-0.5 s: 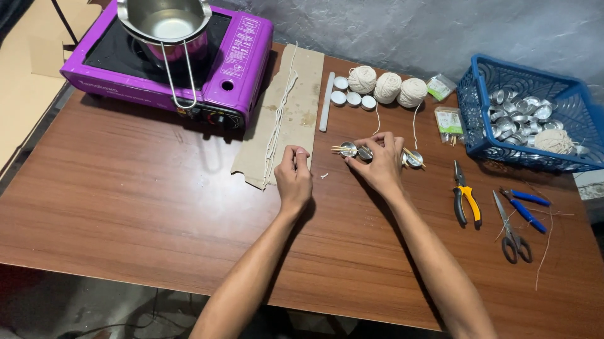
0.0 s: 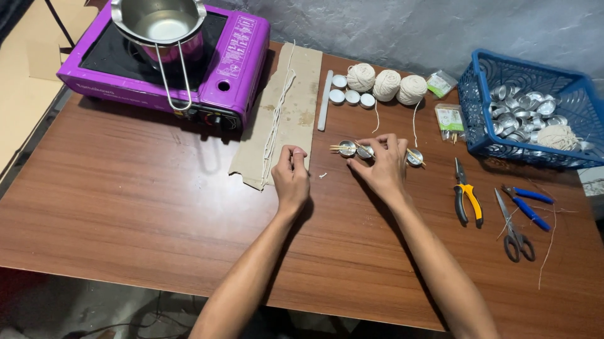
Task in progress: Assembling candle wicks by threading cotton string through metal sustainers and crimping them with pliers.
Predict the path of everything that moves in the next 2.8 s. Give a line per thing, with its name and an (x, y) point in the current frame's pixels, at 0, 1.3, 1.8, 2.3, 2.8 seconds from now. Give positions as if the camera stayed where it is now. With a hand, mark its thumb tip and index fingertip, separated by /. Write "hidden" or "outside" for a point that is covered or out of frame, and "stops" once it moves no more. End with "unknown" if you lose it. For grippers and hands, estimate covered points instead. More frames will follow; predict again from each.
left hand: (297, 153)/(304, 158) (333, 155)/(332, 144) (329, 148)/(331, 146) (332, 147)/(334, 144) (332, 149)/(334, 140)
right hand: (352, 162)/(361, 145) (389, 199)/(394, 194) (387, 201)/(391, 195) stops

